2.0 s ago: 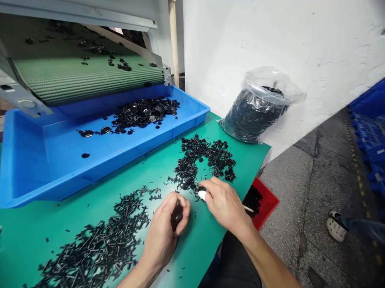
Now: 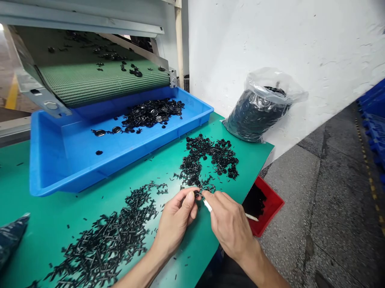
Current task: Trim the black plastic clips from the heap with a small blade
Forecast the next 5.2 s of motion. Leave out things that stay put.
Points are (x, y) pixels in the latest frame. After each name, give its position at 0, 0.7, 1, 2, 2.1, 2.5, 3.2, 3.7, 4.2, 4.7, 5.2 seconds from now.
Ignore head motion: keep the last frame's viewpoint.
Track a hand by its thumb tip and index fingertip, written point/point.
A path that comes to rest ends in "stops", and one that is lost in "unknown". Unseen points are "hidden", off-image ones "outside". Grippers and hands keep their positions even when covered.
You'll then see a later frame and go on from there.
small blade with white handle: (229, 208) (226, 207) (227, 206) (230, 208) (226, 210) (225, 205) (225, 198) (231, 202) (233, 198) (233, 193) (231, 209)
right hand: (213, 203)/(200, 193) (218, 205)/(201, 199) (218, 205)/(201, 196) (214, 203)/(203, 201) (216, 201)/(205, 202) (209, 197)/(203, 201) (219, 193)/(203, 185) (216, 198)/(205, 200) (214, 196)/(206, 199) (212, 196)/(205, 198) (215, 201)/(205, 198)

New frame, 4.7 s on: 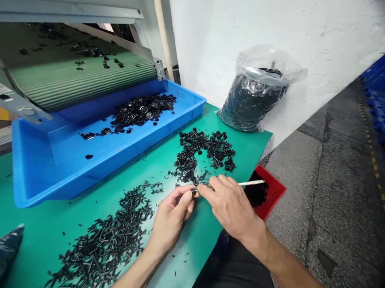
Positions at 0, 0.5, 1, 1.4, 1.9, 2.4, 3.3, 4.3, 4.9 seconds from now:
small blade with white handle: (230, 186) (227, 203) (223, 209) (223, 204) (226, 199) (218, 201) (220, 196) (223, 190) (227, 186)
round black plastic clip: (194, 192) (191, 189) (191, 191) (191, 190) (189, 191) (184, 189) (182, 190) (185, 189) (185, 191)
left hand: (192, 191)/(195, 187) (190, 189)/(193, 184) (192, 192)/(192, 187) (189, 189)/(190, 186) (188, 189)/(191, 188) (185, 184)/(190, 191) (182, 187)/(185, 190) (185, 187)/(188, 186) (184, 186)/(191, 193)
right hand: (207, 192)/(201, 194) (211, 196)/(201, 194) (202, 198)/(195, 198) (212, 197)/(205, 203) (208, 197)/(198, 198) (210, 193)/(193, 187) (206, 196)/(194, 197) (213, 189)/(198, 183) (206, 191)/(199, 197)

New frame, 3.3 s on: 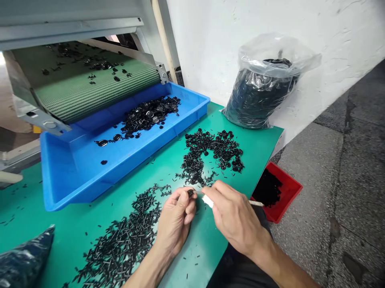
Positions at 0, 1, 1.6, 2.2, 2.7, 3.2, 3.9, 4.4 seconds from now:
small blade with white handle: (229, 198) (232, 192) (236, 188) (233, 187) (236, 192) (233, 198) (234, 197) (234, 201)
left hand: (189, 190)/(193, 192) (193, 189)/(196, 188) (191, 189)/(198, 195) (195, 191)/(199, 187) (194, 187)/(194, 181) (194, 189)/(196, 185) stops
right hand: (215, 198)/(202, 200) (221, 191)/(206, 185) (214, 193)/(207, 199) (213, 196)/(205, 199) (212, 187)/(207, 189) (215, 195)/(204, 192) (219, 193)/(206, 189) (220, 198)/(204, 192)

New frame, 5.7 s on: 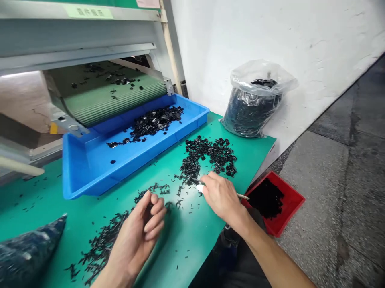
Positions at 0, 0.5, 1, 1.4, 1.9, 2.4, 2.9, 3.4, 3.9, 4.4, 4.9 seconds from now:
small blade with white handle: (221, 190) (221, 195) (227, 203) (235, 214) (209, 206) (216, 211) (211, 213) (213, 215) (213, 215) (218, 192) (206, 206)
round black plastic clip: hidden hidden (203, 195) (196, 217) (170, 202) (181, 202) (181, 206) (182, 207) (183, 206) (176, 205) hidden
round black plastic clip: hidden hidden hidden hidden hidden hidden hidden hidden hidden (199, 183) (183, 206)
left hand: (154, 191)/(156, 203) outside (118, 236)/(132, 226) (195, 214)/(201, 211) (172, 203)/(171, 196) (180, 202)/(181, 197) (184, 209)/(183, 202) (184, 209)/(183, 203) (184, 207)/(187, 201) (179, 204)/(181, 202) (184, 207)/(186, 201)
right hand: (208, 185)/(203, 187) (203, 188)/(199, 189) (215, 197)/(205, 198) (221, 208)/(206, 199) (201, 198)/(192, 194) (207, 205)/(192, 196) (197, 211)/(189, 205) (198, 213)/(188, 206) (202, 213)/(192, 221) (206, 186)/(198, 187) (198, 204)/(178, 204)

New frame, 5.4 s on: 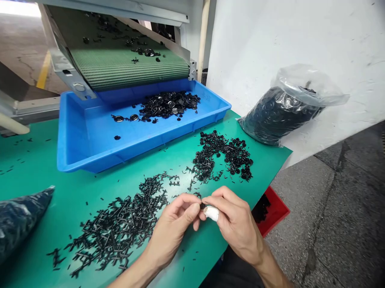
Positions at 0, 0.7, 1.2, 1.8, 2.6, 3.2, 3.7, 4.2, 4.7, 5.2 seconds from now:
small blade with white handle: (230, 213) (233, 220) (227, 214) (228, 194) (230, 215) (237, 219) (236, 217) (232, 221) (235, 208) (223, 194)
round black plastic clip: hidden hidden hidden (203, 183) (196, 198) (197, 199) (196, 200) (197, 203) (197, 203) hidden
left hand: (199, 203)/(203, 207) (201, 206)/(201, 202) (200, 203)/(200, 202) (188, 190)/(198, 196) (197, 200)/(196, 195) (198, 202)/(199, 198) (196, 201)/(201, 196) (200, 204)/(199, 199) (198, 202)/(202, 201) (188, 190)/(197, 196)
right hand: (218, 208)/(199, 205) (220, 215)/(202, 206) (215, 208)/(210, 220) (214, 187)/(200, 188) (220, 214)/(201, 204) (224, 213)/(207, 205) (225, 215)/(206, 206) (217, 214)/(203, 217) (222, 198)/(214, 204) (208, 185)/(198, 184)

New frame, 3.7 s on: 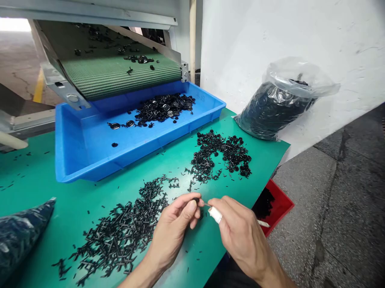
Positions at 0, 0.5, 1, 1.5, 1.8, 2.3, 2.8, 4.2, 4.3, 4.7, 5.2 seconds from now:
small blade with white handle: (236, 214) (232, 219) (235, 205) (223, 193) (227, 201) (235, 218) (233, 220) hidden hidden hidden hidden
round black plastic clip: hidden hidden hidden (199, 184) (197, 201) (197, 198) (197, 200) hidden hidden hidden hidden
left hand: (196, 201)/(201, 196) (199, 204)/(199, 199) (198, 203)/(202, 201) (187, 191)/(196, 197) (197, 198)/(199, 194) (197, 201)/(198, 196) (199, 203)/(197, 197) (197, 199)/(198, 190) (196, 199)/(198, 192) (198, 200)/(196, 191) (195, 199)/(193, 199)
right hand: (226, 213)/(206, 206) (217, 213)/(203, 216) (222, 196)/(214, 203) (207, 185)/(197, 185) (208, 204)/(189, 203) (217, 209)/(203, 208) (211, 210)/(200, 204) (200, 196)/(198, 203) (200, 197)/(198, 200) (209, 194)/(202, 199) (213, 200)/(194, 199)

